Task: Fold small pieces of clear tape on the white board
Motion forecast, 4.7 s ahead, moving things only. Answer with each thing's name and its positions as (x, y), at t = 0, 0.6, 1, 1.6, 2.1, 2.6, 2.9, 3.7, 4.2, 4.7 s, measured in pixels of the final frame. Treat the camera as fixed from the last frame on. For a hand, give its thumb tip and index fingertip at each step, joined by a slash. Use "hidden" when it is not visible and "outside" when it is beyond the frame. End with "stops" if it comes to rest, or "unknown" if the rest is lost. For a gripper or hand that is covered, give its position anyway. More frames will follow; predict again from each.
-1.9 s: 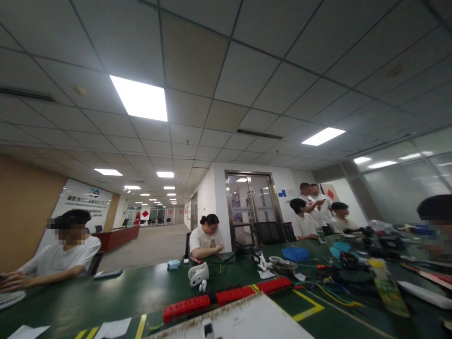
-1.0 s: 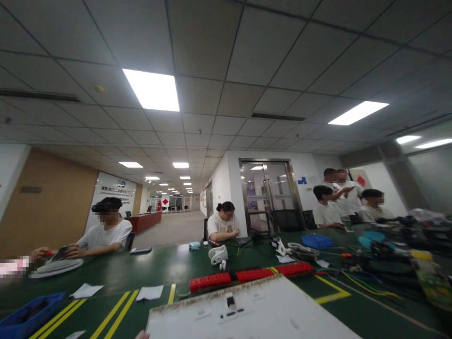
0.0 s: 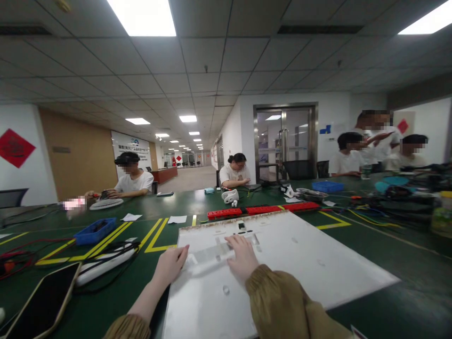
long silvery translucent tape strip: (223, 249) (239, 255) (247, 265) (244, 263) (245, 264) (249, 266) (250, 267) (254, 274) stops
left hand: (187, 247)/(182, 263) (199, 240)/(199, 252) (200, 242)/(201, 254) (179, 234)/(185, 244) (196, 245)/(200, 256) (201, 250)/(202, 266) (203, 253)/(199, 269) (209, 268)/(197, 274) (212, 278)/(205, 273) (209, 271)/(204, 267)
right hand: (232, 257)/(225, 241) (201, 272)/(200, 251) (204, 279)/(206, 259) (206, 271)/(207, 257) (207, 265)/(208, 253) (208, 262)/(209, 253) (208, 263)/(209, 253) (212, 265)/(203, 257) (212, 264)/(205, 255) (213, 262)/(207, 253)

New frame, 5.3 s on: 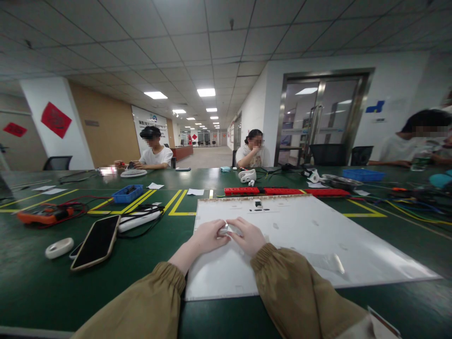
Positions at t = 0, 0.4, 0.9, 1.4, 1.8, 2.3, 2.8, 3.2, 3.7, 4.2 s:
long silvery translucent tape strip: (275, 248) (240, 228) (237, 228) (238, 231) (233, 224) (233, 224) stops
left hand: (227, 237)/(224, 233) (228, 231)/(229, 226) (231, 232)/(231, 231) (230, 230)/(230, 231) (226, 226)/(224, 231) (226, 226)/(223, 232) (225, 227)/(227, 228) stops
right hand: (231, 232)/(226, 223) (233, 228)/(230, 225) (232, 230)/(233, 233) (230, 232)/(234, 236) (229, 227)/(233, 231) (229, 227)/(234, 234) (232, 225)/(232, 228) (229, 230)/(228, 231) stops

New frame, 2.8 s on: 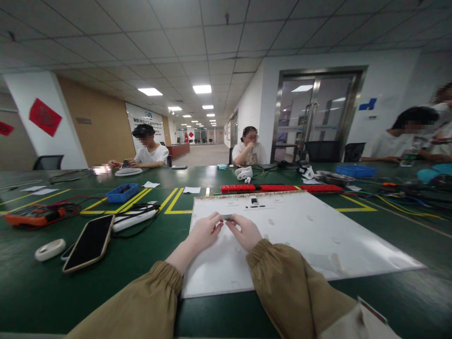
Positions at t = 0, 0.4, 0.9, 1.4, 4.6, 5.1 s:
long silvery translucent tape strip: (229, 218) (225, 222) (227, 217) (227, 218) (235, 253) (233, 259)
left hand: (221, 224)/(224, 225) (219, 224)/(219, 227) (220, 223)/(219, 225) (219, 223)/(218, 225) (181, 198)/(187, 202) (233, 251)/(238, 232)

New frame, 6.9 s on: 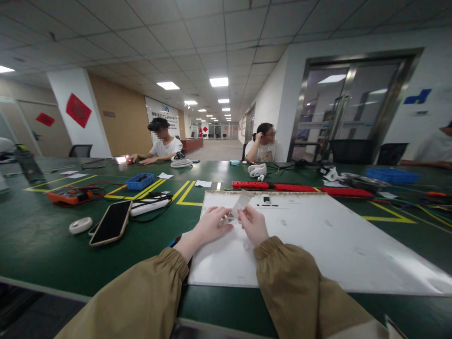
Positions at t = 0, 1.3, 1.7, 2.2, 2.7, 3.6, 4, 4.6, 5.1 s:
left hand: (232, 226)/(234, 214) (231, 218)/(230, 222) (231, 220)/(230, 224) (230, 222)/(233, 224) (222, 213)/(223, 215) (231, 223)/(235, 213) (231, 228)/(235, 217) stops
right hand: (238, 210)/(237, 214) (235, 217)/(235, 220) (235, 217)/(234, 221) (234, 219)/(228, 218) (233, 218)/(227, 217) (241, 210)/(237, 208) (240, 209)/(236, 210) (238, 211)/(236, 213) (237, 214)/(236, 213)

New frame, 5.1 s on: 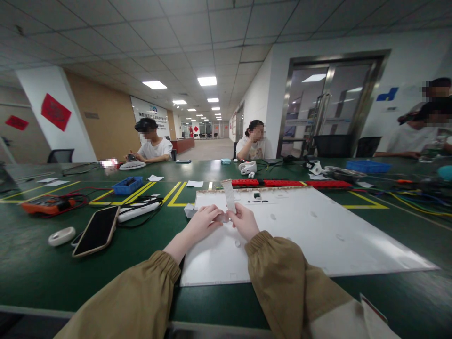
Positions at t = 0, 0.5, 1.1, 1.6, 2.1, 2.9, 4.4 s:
long silvery translucent tape strip: (225, 216) (225, 211) (223, 212) (223, 210) (223, 207) (220, 219) (224, 216)
left hand: (222, 223)/(224, 216) (223, 224)/(224, 219) (222, 223)/(224, 211) (218, 220)/(224, 206) (212, 218)/(223, 204) (212, 218)/(218, 218) (218, 216)/(220, 218)

